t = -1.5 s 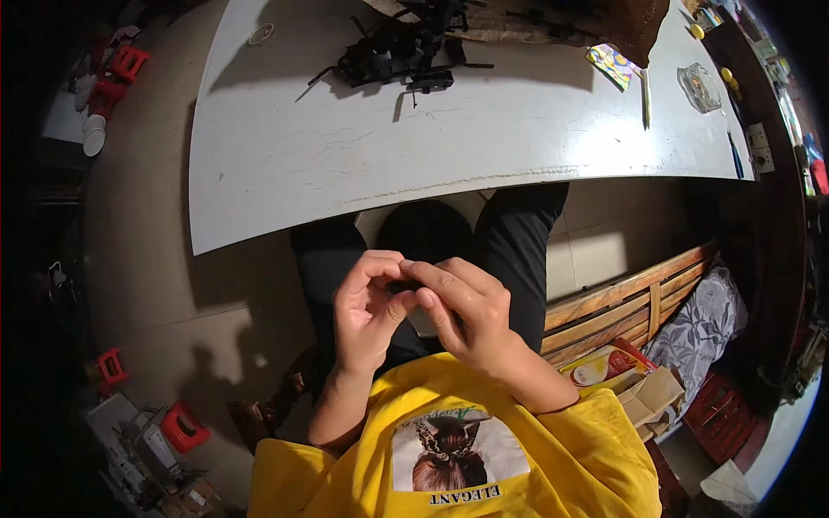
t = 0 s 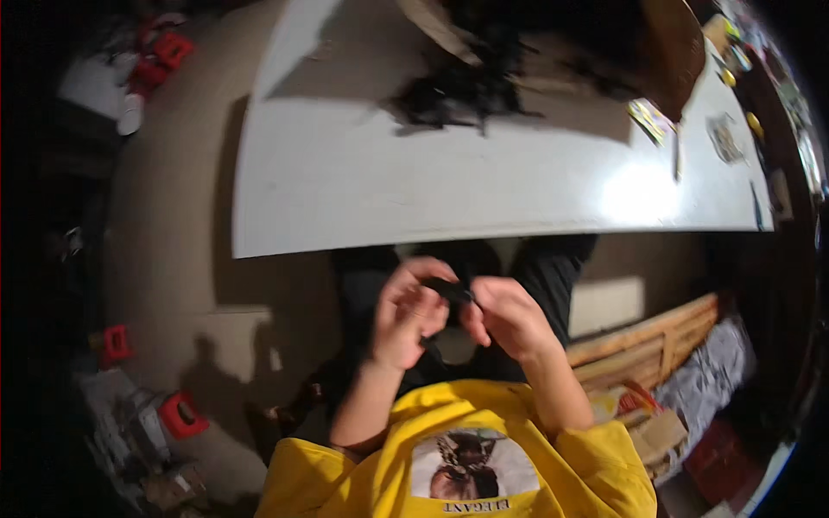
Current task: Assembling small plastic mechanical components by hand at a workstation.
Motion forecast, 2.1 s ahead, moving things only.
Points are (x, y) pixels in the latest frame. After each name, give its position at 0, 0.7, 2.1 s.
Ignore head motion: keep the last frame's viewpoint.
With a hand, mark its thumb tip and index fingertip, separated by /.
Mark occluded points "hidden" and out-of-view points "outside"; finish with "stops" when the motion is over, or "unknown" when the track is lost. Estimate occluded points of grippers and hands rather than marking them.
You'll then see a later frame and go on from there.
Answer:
small black plastic component: (448, 290) (473, 304) (467, 303)
left hand: (428, 295)/(442, 275) (479, 314)/(484, 305) (477, 312)/(463, 306)
right hand: (490, 288)/(475, 315) (490, 297)/(490, 314) (477, 308)/(473, 297)

